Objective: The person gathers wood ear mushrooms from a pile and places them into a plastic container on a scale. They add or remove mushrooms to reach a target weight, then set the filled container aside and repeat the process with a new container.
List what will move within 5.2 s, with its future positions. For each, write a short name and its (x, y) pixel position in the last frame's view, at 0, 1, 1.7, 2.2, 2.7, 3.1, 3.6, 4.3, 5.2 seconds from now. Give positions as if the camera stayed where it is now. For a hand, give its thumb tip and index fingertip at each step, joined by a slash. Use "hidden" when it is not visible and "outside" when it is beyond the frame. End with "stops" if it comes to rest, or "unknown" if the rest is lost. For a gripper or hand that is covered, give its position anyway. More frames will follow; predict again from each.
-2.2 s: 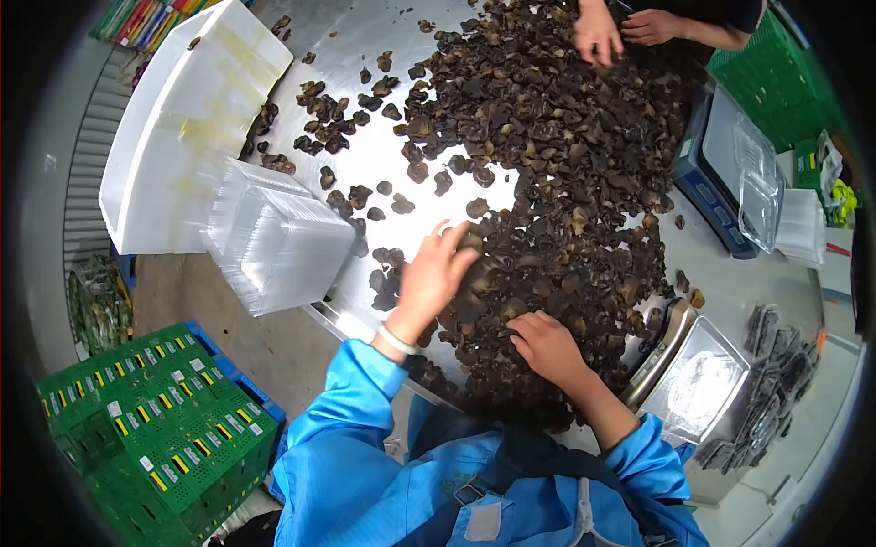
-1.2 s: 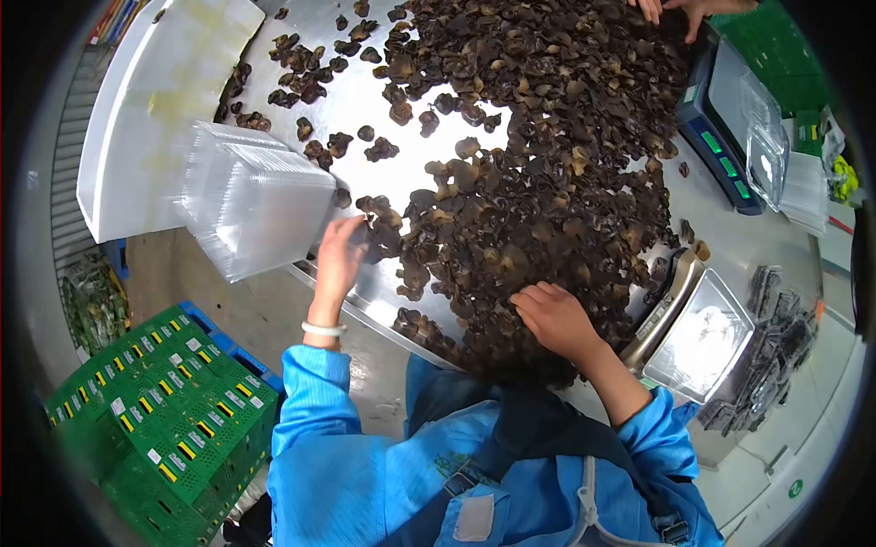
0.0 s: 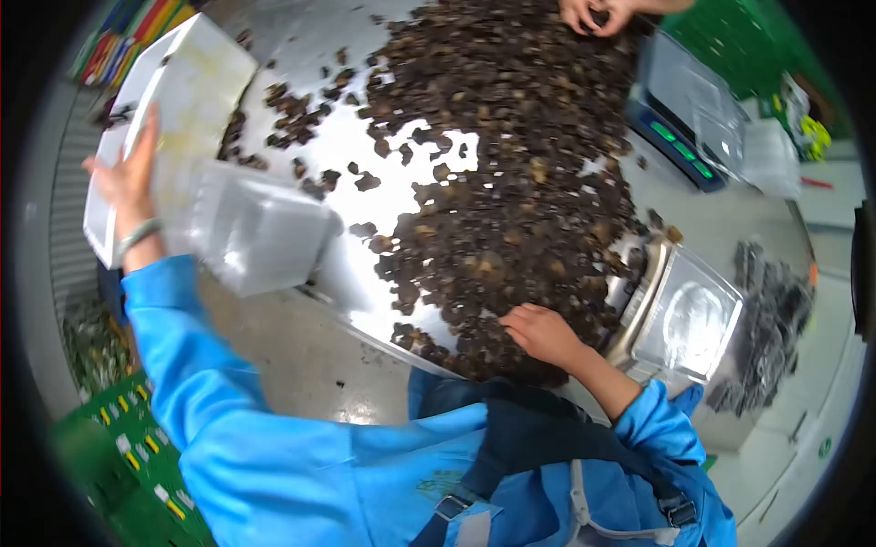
handful of wood ear mushrooms: hidden (502, 263) (518, 292) (686, 340) (704, 351) (703, 331) (703, 331) (680, 323) (687, 328)
left hand: (104, 152)/(141, 134) (497, 289)/(507, 257) (508, 310)/(527, 265) (672, 348)/(706, 324) (701, 340)/(723, 325) (664, 342)/(666, 328) (707, 346)/(712, 340) (606, 237)/(609, 229) (613, 285)/(627, 256)
right hand: (512, 335)/(506, 324) (509, 295)/(505, 262) (521, 310)/(530, 273) (682, 354)/(706, 331) (696, 381)/(720, 364) (695, 363)/(716, 349) (723, 298)/(728, 291) (691, 349)/(713, 329) (700, 380)/(710, 366)

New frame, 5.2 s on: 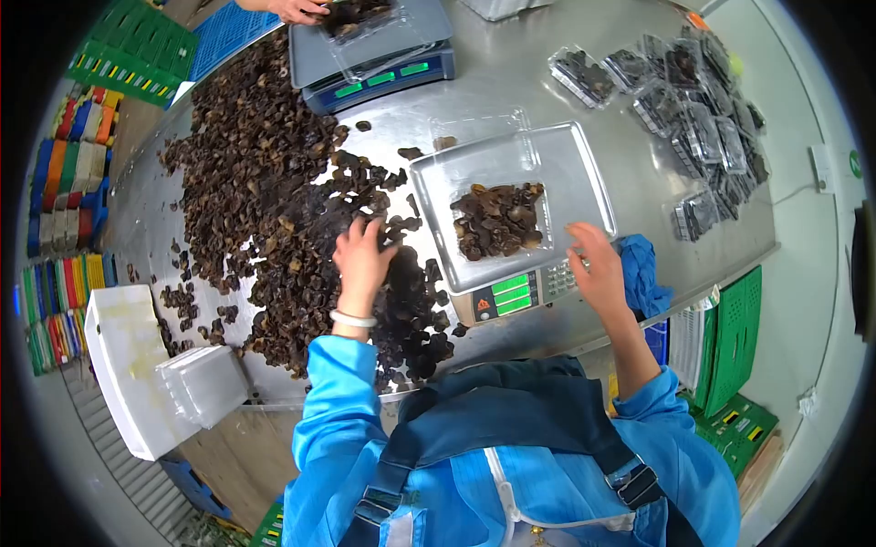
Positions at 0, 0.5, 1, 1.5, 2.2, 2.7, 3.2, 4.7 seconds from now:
small dark wood ear mushroom piece: hidden hidden hidden (403, 310) (480, 310) hidden hidden hidden
left hand: (393, 250)/(379, 220) (401, 263)/(400, 255) (402, 254)/(396, 236) (423, 320)/(417, 317) (467, 290)/(480, 279) (140, 371)/(146, 362) (370, 326)/(368, 318) (424, 161)/(420, 158)
right hand: (572, 253)/(569, 229) (567, 271)/(564, 257) (548, 296)/(545, 284) (526, 233)/(530, 230) (494, 316)/(494, 304) (456, 355)/(449, 342) (409, 345)/(406, 340) (540, 214)/(540, 203)

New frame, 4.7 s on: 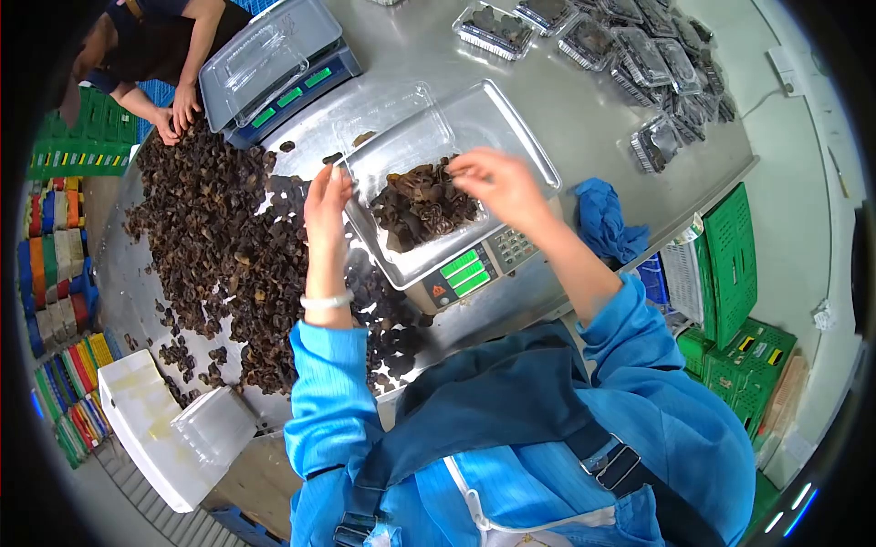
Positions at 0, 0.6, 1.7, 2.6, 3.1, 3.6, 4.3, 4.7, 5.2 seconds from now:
clear plastic clamshell container: (411, 178) (428, 201) (471, 159) (597, 106) stops
clear plastic clamshell container: hidden hidden (201, 437) (451, 140) (461, 156) stops
handful of wood ear mushrooms: (422, 205) (429, 201) (469, 162) (597, 106) stops
handful of wood ear mushrooms: hidden hidden hidden hidden hidden (274, 335) (302, 359) (296, 354) (414, 201)
left hand: (330, 169)/(333, 164) (390, 249)/(379, 238) (223, 444)/(221, 447) (264, 364)/(237, 372) (330, 376)/(299, 362) (286, 342)/(258, 329) (312, 375)/(270, 346) (304, 368)/(275, 339) (403, 233)/(394, 170)
right hand: (457, 187)/(455, 175) (485, 220)/(484, 205) (500, 192)/(507, 179) (429, 247)/(413, 234) (343, 372)/(310, 361) (290, 342)/(263, 323) (324, 357)/(282, 337) (316, 357)/(280, 336) (418, 228)/(411, 179)

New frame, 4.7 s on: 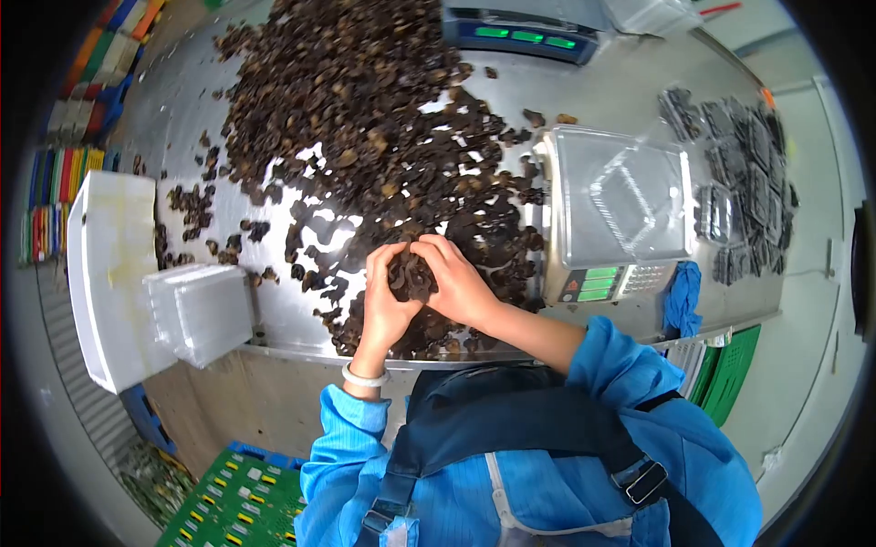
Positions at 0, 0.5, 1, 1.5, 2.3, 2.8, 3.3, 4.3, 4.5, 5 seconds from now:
clear plastic clamshell container: (632, 194) (632, 194) (635, 188) (636, 180) (637, 183) (637, 183) (637, 183) (637, 183) (613, 176) (635, 183)
handful of wood ear mushrooms: (412, 276) (641, 206) stops
left hand: (414, 296)/(403, 246) (630, 225)/(658, 178) (622, 219)/(628, 174) (611, 252)/(618, 239) (513, 142)/(516, 127) (660, 216)/(671, 203) (524, 191)/(523, 168) (634, 174)/(633, 155) (594, 129)/(582, 126) (600, 189)/(608, 175)
right hand: (432, 290)/(414, 246) (636, 228)/(657, 191) (658, 247)/(674, 225) (660, 237)/(676, 213) (675, 256)/(682, 235) (678, 245)/(682, 226) (672, 279)/(676, 264) (678, 279)/(680, 271) (674, 277)/(674, 269) (664, 268)/(664, 260)

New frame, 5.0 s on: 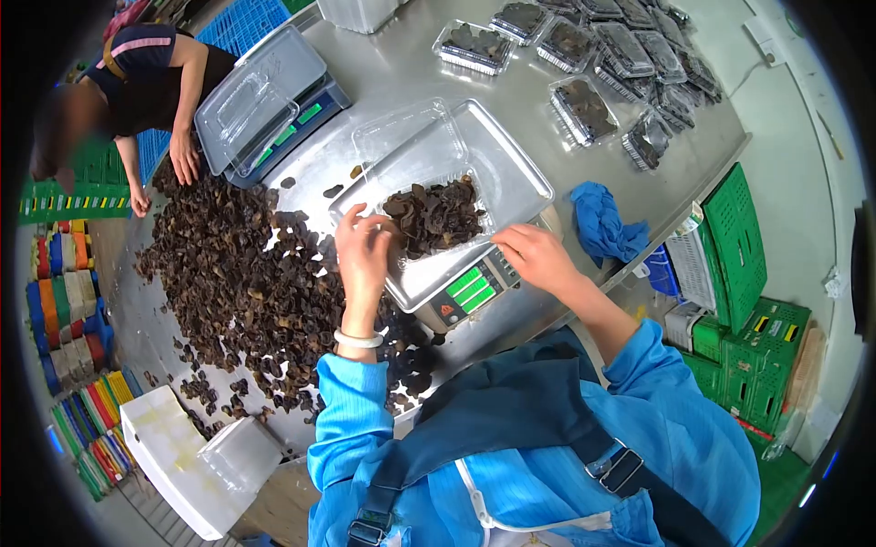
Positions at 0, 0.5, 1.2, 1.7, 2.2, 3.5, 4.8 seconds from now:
clear plastic clamshell container: (424, 189) (423, 188) (435, 228) (603, 42) hidden hidden hidden
clear plastic clamshell container: hidden hidden hidden hidden (216, 474) (437, 180) (437, 180)
handful of wood ear mushrooms: (434, 217) (434, 217) (431, 229) (603, 42) hidden hidden hidden
left hand: (379, 236)/(375, 220) (348, 177)/(355, 171) (399, 281)/(392, 271) (223, 430)/(208, 436) (242, 468)/(238, 478) (324, 369)/(303, 351) (312, 382)/(283, 349)
right hand: (504, 246)/(499, 238) (517, 230)/(513, 223) (486, 243)/(487, 232) (610, 63)/(599, 53) (392, 318)/(378, 313) (339, 369)/(312, 354) (331, 372)/(299, 344)

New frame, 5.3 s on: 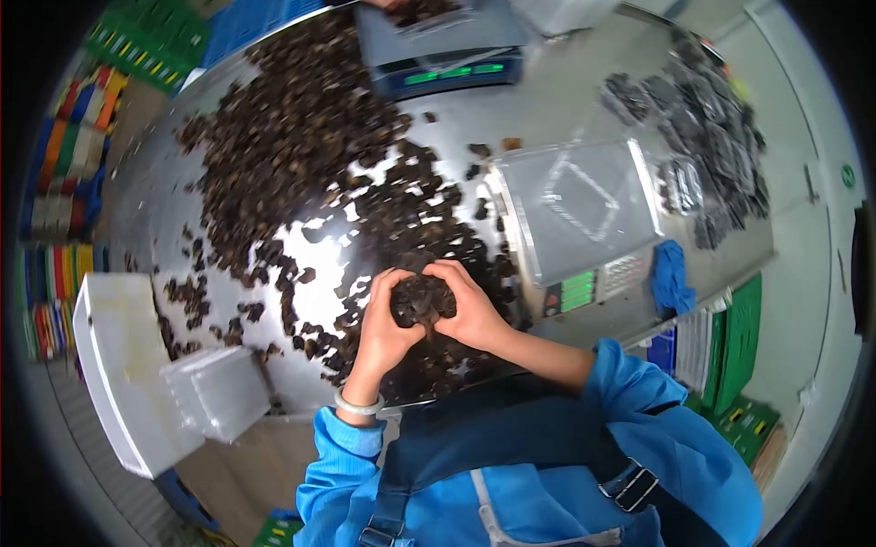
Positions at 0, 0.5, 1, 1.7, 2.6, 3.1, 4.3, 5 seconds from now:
clear plastic clamshell container: (582, 194) (582, 194) (582, 194) (598, 178) (624, 182) (624, 182) (603, 189) (616, 185)
handful of wood ear mushrooms: (422, 301) (598, 197) (601, 199) (600, 200) (600, 200) (600, 200) (605, 207) (616, 208)
small clump of wood ear mushrooms: hidden hidden hidden (561, 276) (569, 341) hidden hidden hidden
brown wood ear mushroom piece: hidden hidden (654, 172) (631, 167) (639, 318) (639, 202) hidden hidden
left hand: (424, 324)/(408, 276) (590, 216)/(609, 172) (583, 218)/(574, 184) (568, 260)/(570, 250) (587, 341)/(582, 340) (643, 323)/(635, 324) (563, 212)/(561, 197) (464, 211)/(455, 199)
right hand: (434, 318)/(428, 270) (605, 226)/(614, 182) (630, 222)/(633, 207) (627, 177)/(625, 168) (638, 311)/(635, 309) (641, 208)/(644, 200) (622, 226)/(632, 204) (645, 236)/(647, 228)

